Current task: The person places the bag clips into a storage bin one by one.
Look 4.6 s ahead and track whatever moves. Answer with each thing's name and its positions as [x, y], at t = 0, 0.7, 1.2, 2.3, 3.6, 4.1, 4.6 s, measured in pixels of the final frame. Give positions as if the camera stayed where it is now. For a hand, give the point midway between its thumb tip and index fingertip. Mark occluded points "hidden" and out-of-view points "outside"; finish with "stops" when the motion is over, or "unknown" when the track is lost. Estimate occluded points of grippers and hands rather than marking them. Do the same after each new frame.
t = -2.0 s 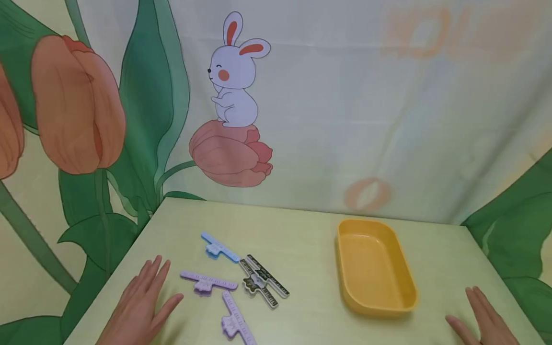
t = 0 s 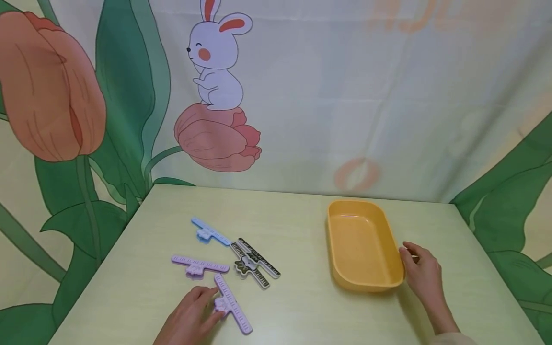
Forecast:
light purple bag clip: [231, 304] [231, 304] [231, 304] [234, 300] [266, 270] [286, 261] [304, 253]
left hand: [222, 287] [223, 291] [223, 291] [228, 287] [256, 258] [274, 248] [290, 241]

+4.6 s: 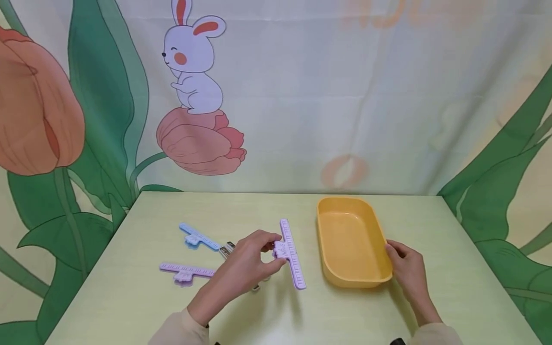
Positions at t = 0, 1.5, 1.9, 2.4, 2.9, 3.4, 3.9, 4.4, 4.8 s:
light purple bag clip: [290, 253] [332, 239] [344, 239] [355, 240] [359, 243] [359, 244] [359, 248] stops
left hand: [277, 242] [316, 230] [327, 230] [338, 234] [341, 235] [343, 237] [344, 237] [342, 239] [346, 231]

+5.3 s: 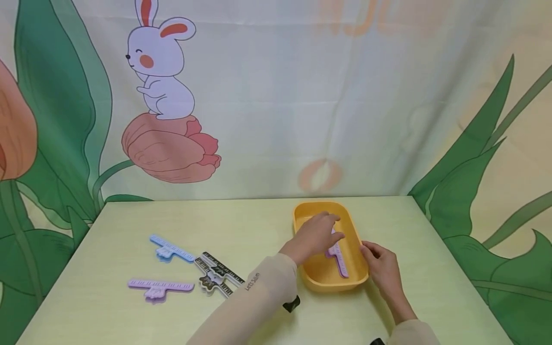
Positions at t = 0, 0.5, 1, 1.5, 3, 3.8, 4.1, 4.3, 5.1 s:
left hand: [328, 221] [335, 201] [342, 182] [335, 179] [269, 183] [232, 196] [216, 201] [211, 203] [210, 219]

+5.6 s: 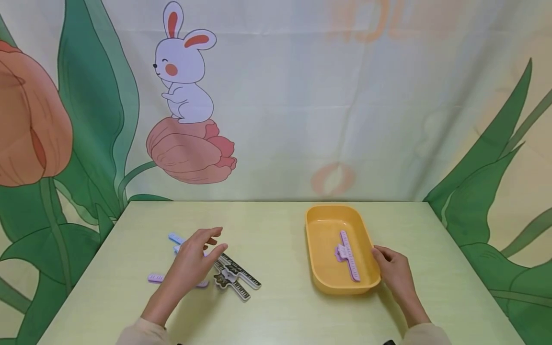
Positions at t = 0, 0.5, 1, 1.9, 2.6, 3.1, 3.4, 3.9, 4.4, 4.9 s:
black piano-key bag clip: [238, 270] [238, 270] [238, 270] [239, 270] [238, 269] [237, 262] [236, 254] [234, 241] [231, 225] [226, 208]
left hand: [225, 230] [226, 242] [227, 252] [232, 258] [233, 258] [232, 251] [232, 244] [230, 233] [225, 218] [220, 204]

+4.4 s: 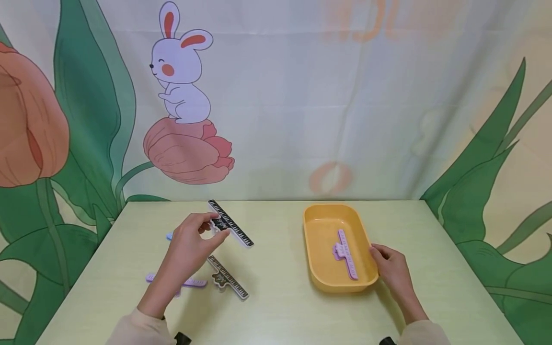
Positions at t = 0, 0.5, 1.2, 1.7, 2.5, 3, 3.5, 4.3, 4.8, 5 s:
black piano-key bag clip: [229, 224] [223, 207] [223, 189] [224, 189] [243, 196] [261, 209] [281, 220] [308, 225] [320, 238] [324, 242]
left hand: [223, 218] [217, 203] [216, 188] [217, 187] [235, 193] [252, 204] [271, 214] [295, 218] [308, 228] [310, 232]

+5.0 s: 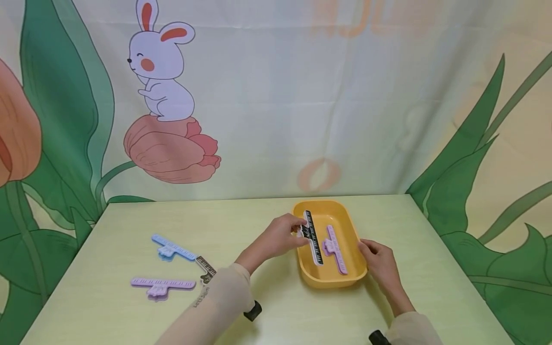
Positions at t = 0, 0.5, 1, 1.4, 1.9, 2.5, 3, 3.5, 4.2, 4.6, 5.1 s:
black piano-key bag clip: [312, 236] [316, 244] [319, 247] [319, 250] stops
left hand: [299, 226] [304, 232] [307, 234] [308, 238] [306, 240] [308, 230] [309, 221] [312, 205] [317, 189] [316, 184] [305, 183]

